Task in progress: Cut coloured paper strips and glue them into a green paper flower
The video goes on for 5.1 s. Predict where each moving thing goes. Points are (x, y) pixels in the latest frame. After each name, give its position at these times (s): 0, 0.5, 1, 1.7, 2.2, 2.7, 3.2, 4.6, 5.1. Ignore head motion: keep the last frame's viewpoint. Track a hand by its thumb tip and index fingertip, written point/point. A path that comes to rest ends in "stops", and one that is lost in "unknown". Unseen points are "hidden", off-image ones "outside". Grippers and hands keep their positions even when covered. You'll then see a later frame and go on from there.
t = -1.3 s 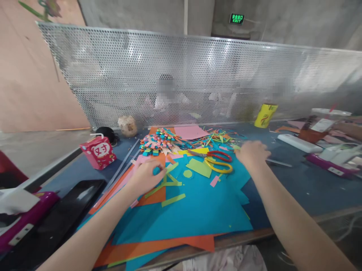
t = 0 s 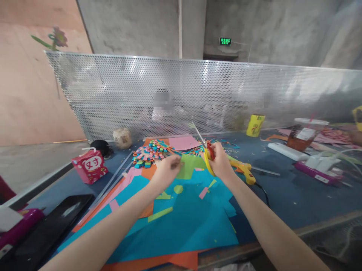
scissors with yellow and red handles: (206, 149) (200, 165) (197, 172) (198, 173) (197, 174) (197, 174) stops
L-shaped green paper sheet: (189, 164) (156, 154) (152, 155) (155, 157) (155, 158) (157, 158) (159, 159) (163, 162) (165, 164)
left hand: (183, 164)/(185, 165) (148, 154)/(146, 149) (143, 153)/(142, 149) (146, 155)/(144, 151) (148, 156)/(145, 152) (149, 156)/(146, 153) (150, 157)/(148, 154) (155, 160)/(153, 157) (157, 162)/(156, 158)
right hand: (202, 155)/(209, 150) (192, 171)/(196, 168) (192, 179)/(197, 176) (191, 180)/(197, 176) (190, 180)/(197, 177) (190, 180)/(197, 177) (189, 180)/(196, 177) (188, 182)/(194, 178) (187, 183)/(194, 178)

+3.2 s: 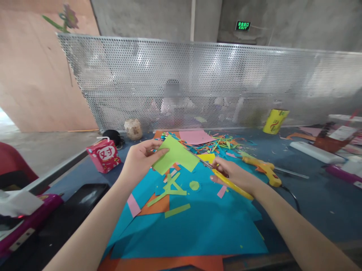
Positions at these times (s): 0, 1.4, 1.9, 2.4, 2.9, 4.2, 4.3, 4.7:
scissors with yellow and red handles: (214, 171) (213, 171) (212, 172) (211, 172) (210, 173) (208, 172) (209, 170) (209, 163)
L-shaped green paper sheet: (174, 152) (179, 155) (180, 157) (182, 159) (183, 161) (186, 169) (185, 168) (176, 158)
left hand: (168, 150)/(164, 146) (173, 153)/(170, 149) (175, 155)/(172, 150) (177, 156)/(173, 152) (178, 158)/(174, 154) (182, 163)/(180, 162) (180, 162)/(178, 161) (170, 155)/(166, 158)
right hand: (209, 177)/(216, 173) (208, 178)/(214, 174) (206, 179)/(213, 174) (204, 179)/(212, 175) (203, 181)/(211, 174) (204, 177)/(210, 175) (204, 175)/(212, 172) (203, 168)/(211, 166)

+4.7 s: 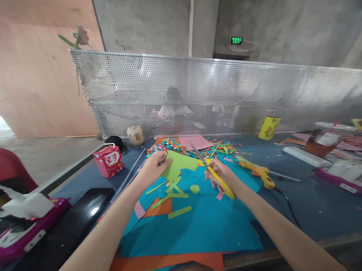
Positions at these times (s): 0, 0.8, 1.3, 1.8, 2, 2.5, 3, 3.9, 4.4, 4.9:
scissors with yellow and red handles: (208, 167) (161, 188) (156, 186) (167, 178) (169, 173) (185, 157) (185, 164) (233, 142) (220, 154) (203, 171)
L-shaped green paper sheet: (179, 163) (116, 130) (112, 129) (117, 129) (117, 130) (122, 130) (122, 131) (172, 155) (166, 143) (155, 135)
left hand: (173, 160)/(169, 162) (111, 141)/(107, 138) (107, 140)/(103, 138) (112, 141)/(106, 138) (112, 141)/(107, 139) (117, 140)/(111, 138) (118, 141)/(113, 138) (167, 162)/(169, 147) (160, 149)/(157, 147) (150, 142)/(147, 142)
right hand: (203, 172)/(210, 170) (162, 188)/(162, 159) (164, 186)/(157, 168) (168, 184)/(165, 168) (169, 177)/(167, 166) (175, 165)/(179, 155) (174, 171)/(178, 159) (231, 145)/(232, 145) unknown

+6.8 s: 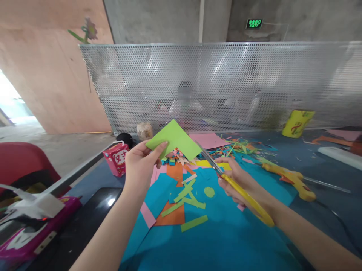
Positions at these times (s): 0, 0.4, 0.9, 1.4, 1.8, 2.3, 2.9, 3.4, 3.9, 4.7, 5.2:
scissors with yellow and red handles: (223, 175) (223, 176) (224, 177) (222, 176) (222, 175) (222, 175) (227, 167) (228, 170) (230, 169) (230, 166) (231, 165)
L-shaped green paper sheet: (174, 135) (174, 135) (174, 137) (177, 138) (179, 139) (179, 140) (179, 140) (177, 144) (204, 171) (202, 165) (195, 159)
left hand: (167, 144)/(164, 143) (167, 144)/(164, 142) (167, 143)/(164, 143) (170, 146)/(166, 144) (173, 147)/(168, 146) (174, 147)/(170, 147) (174, 147)/(170, 147) (171, 147)/(165, 145) (196, 168)/(195, 166) (197, 167)/(194, 166) (191, 161)/(188, 162)
right hand: (214, 178)/(215, 164) (214, 180)/(215, 164) (212, 179)/(213, 163) (213, 180)/(212, 164) (212, 180)/(213, 163) (213, 180)/(213, 163) (217, 166)/(219, 158) (221, 171)/(217, 161) (216, 180)/(215, 163) (214, 176)/(220, 157) (216, 173)/(218, 158)

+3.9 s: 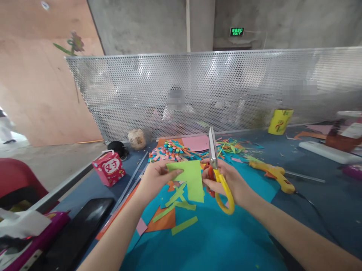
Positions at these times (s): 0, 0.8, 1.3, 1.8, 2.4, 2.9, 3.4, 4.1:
scissors with yellow and red handles: (215, 170) (215, 167) (217, 167) (210, 175) (209, 180) stops
L-shaped green paper sheet: (191, 174) (189, 168) (182, 163) (154, 144) (153, 142) (166, 146) stops
left hand: (184, 172)/(183, 170) (184, 171)/(182, 170) (178, 166)/(175, 166) (153, 151)/(148, 151) (150, 149)/(144, 148) (161, 153)/(157, 154) stops
right hand: (203, 182)/(202, 165) (201, 178)/(207, 160) (203, 175)/(205, 161) (200, 183)/(203, 165) (199, 187)/(202, 167) (199, 186)/(201, 167) (199, 189)/(200, 167) (198, 191)/(200, 167)

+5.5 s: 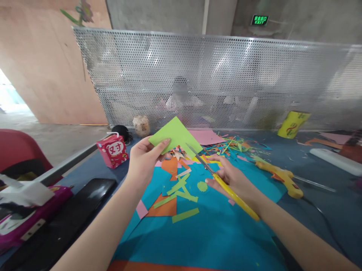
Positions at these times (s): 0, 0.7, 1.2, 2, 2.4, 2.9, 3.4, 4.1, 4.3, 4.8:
L-shaped green paper sheet: (176, 134) (178, 135) (180, 136) (183, 138) (184, 139) (185, 141) (186, 142) (187, 146) (187, 146) (188, 149)
left hand: (172, 141)/(167, 140) (174, 143)/(170, 143) (176, 143)/(172, 143) (179, 146)/(176, 145) (180, 147)/(177, 147) (182, 148)/(179, 149) (185, 150)/(182, 150) (190, 154)/(185, 153) (190, 154)/(186, 154) (192, 154)/(189, 155)

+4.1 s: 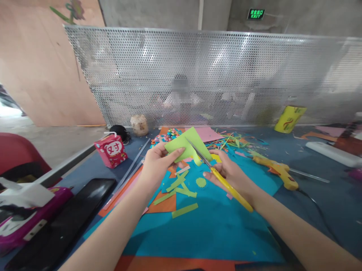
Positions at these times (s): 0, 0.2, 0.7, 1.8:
L-shaped green paper sheet: (184, 143) (184, 143) (185, 147) (192, 177)
left hand: (187, 151)/(182, 150) (187, 151)/(183, 151) (190, 151)/(187, 152) (194, 181)/(189, 182)
right hand: (201, 174)/(206, 155) (201, 174)/(206, 155) (202, 174)/(206, 154) (203, 171)/(206, 165)

